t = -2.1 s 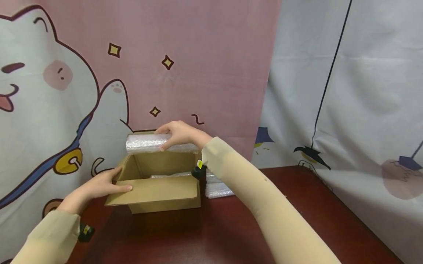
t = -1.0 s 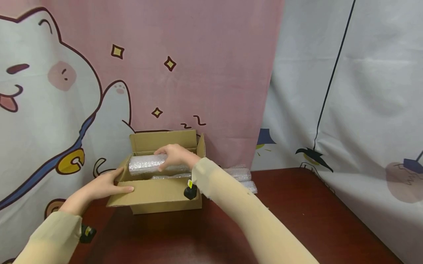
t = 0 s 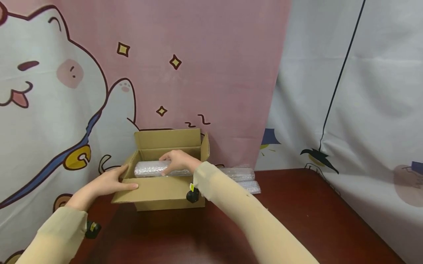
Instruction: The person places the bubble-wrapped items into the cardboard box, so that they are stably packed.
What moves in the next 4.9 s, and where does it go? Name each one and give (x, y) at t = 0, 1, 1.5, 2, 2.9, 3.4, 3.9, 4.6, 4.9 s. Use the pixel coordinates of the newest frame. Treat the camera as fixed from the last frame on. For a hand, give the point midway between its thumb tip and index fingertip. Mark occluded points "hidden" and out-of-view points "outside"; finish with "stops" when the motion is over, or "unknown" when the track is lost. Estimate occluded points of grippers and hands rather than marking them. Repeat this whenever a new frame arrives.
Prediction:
right hand: (164, 168) (167, 167) (170, 155) (192, 156) (230, 188) (237, 188) stops

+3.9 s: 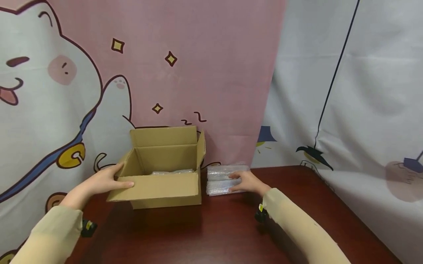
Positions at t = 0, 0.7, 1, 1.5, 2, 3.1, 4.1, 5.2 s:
flat bubble-wrapped packet: (230, 187) (230, 186) (231, 187) (231, 187) (231, 188) (234, 168) (240, 141) (217, 127)
right hand: (233, 185) (232, 187) (233, 188) (233, 190) (234, 190) (238, 170) (243, 143) (220, 127)

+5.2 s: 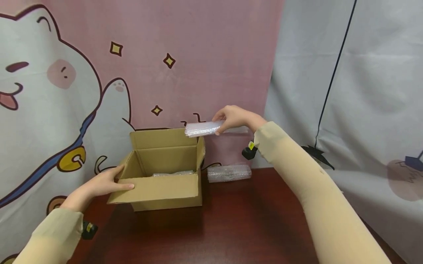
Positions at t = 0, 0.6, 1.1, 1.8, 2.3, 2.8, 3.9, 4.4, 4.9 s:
flat bubble-wrapped packet: (215, 128) (188, 129) (168, 134) (160, 149) (163, 156) (164, 158) (171, 172) stops
right hand: (219, 128) (190, 129) (171, 134) (162, 150) (165, 157) (167, 159) (169, 155) (170, 146) (207, 133)

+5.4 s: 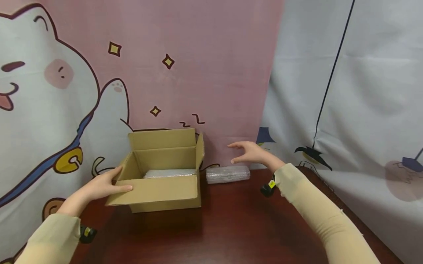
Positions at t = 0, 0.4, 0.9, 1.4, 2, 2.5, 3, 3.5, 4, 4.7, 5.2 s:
bubble-wrapped cylinder: (228, 175) (228, 175) (228, 175) (227, 172) (226, 172) (226, 172) (225, 172) (227, 173) (232, 167) (237, 163) (240, 164)
right hand: (234, 155) (236, 164) (231, 170) (232, 171) (229, 173) (228, 174) (228, 174) (230, 175) (234, 168) (240, 163) (242, 165)

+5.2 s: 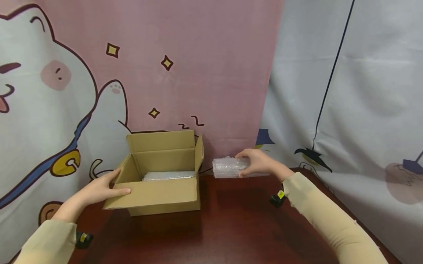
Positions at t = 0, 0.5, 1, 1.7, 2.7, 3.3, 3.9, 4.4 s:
bubble-wrapped cylinder: (241, 167) (242, 162) (241, 147) (236, 134) (206, 131) (187, 135) (171, 140) (160, 148)
right hand: (241, 167) (242, 161) (242, 148) (235, 134) (206, 129) (186, 133) (172, 139) (161, 147)

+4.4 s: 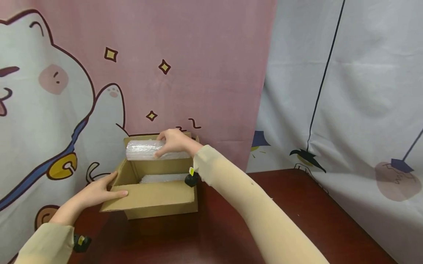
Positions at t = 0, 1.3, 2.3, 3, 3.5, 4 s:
bubble-wrapped cylinder: (159, 150) (159, 169) (160, 177) (163, 178) stops
right hand: (159, 149) (160, 170) (161, 179) (162, 174) (163, 160) (182, 140)

